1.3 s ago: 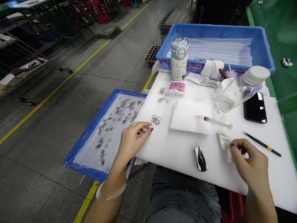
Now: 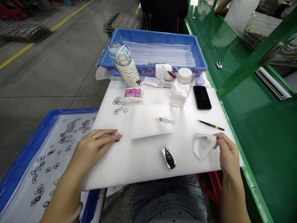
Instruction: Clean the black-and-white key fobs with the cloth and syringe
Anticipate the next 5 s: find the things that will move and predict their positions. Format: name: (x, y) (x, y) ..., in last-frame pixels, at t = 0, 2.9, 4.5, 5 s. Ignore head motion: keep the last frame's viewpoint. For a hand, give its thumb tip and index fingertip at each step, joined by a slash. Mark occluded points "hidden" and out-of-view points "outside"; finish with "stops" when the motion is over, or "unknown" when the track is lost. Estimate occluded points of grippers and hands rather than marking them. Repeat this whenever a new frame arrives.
white cleaning cloth: (204, 146) (215, 84) (240, 71) (226, 115)
left hand: (114, 139)/(120, 138) (124, 156)/(126, 151) (148, 166)/(150, 161) (149, 171)/(150, 167)
right hand: (217, 135)/(214, 144) (207, 64)/(206, 67) (230, 75)/(234, 65) (251, 78)/(246, 99)

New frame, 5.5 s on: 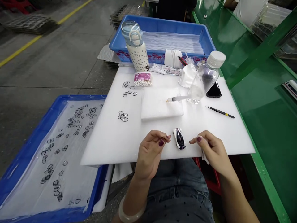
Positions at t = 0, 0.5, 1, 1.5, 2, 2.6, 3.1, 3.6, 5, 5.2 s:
white cleaning cloth: (205, 155) (194, 142) (185, 143) (193, 138) (191, 140) (189, 140) (189, 143) (186, 149) (217, 121) (217, 121)
black-and-white key fob: hidden (240, 85) (240, 85) (240, 85) (240, 85) (240, 85) (240, 85) (240, 85) (253, 101) (254, 100)
small black oval ring: (168, 139) (170, 141) (175, 143) hidden hidden hidden hidden hidden hidden hidden
left hand: (165, 140)/(165, 138) (170, 143)/(172, 138) (174, 144)/(173, 140) (182, 144)/(185, 137) (179, 142)/(182, 134) (177, 141)/(180, 136) (179, 146)/(185, 134) (176, 145)/(183, 133) (170, 141)/(174, 136) (172, 138)/(175, 135)
right hand: (197, 137)/(194, 142) (190, 141)/(188, 141) (189, 145)/(183, 143) (187, 136)/(185, 136) (186, 138)/(184, 139) (185, 140)/(185, 139) (192, 145)/(189, 142) (191, 148)/(184, 144) (254, 107)/(262, 104) (252, 99)/(256, 99)

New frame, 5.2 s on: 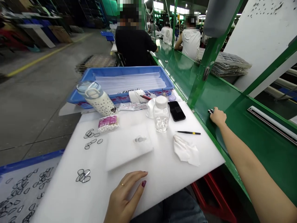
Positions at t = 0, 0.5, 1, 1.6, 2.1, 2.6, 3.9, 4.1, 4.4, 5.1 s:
clear plastic syringe: (140, 139) (140, 139) (140, 140) (154, 146) (166, 172) (164, 168) (163, 172) (161, 173) (135, 138) (127, 140)
black-and-white key fob: (211, 111) (165, 164) (144, 186) (149, 188) (150, 183) (149, 182) (151, 180) (152, 180) (156, 184) (151, 177)
left hand: (143, 182)/(147, 176) (145, 186)/(149, 171) (148, 191)/(151, 176) (149, 195)/(154, 177) (152, 186)/(152, 173) (151, 185)/(151, 175) (151, 185)/(151, 174) (152, 184)/(152, 174) (156, 192)/(153, 177) (116, 197)/(120, 181)
right hand: (210, 112)/(213, 110) (173, 161)/(165, 157) (142, 147)/(141, 138) (145, 151)/(143, 152) (182, 165)/(163, 185) (174, 158)/(164, 180) (167, 168)/(160, 185) (162, 175)/(159, 190) (122, 139)/(124, 154) (183, 136)/(182, 139)

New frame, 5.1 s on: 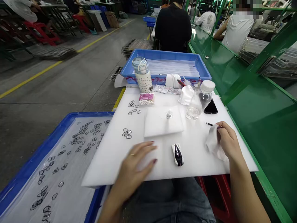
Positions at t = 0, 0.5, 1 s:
white cleaning cloth: (214, 141) (230, 145) (246, 155)
left hand: (152, 158)/(155, 147) (128, 135)/(129, 132) (131, 133)/(132, 132)
right hand: (216, 129)/(213, 132) (249, 135)/(241, 135) (251, 138)/(254, 144)

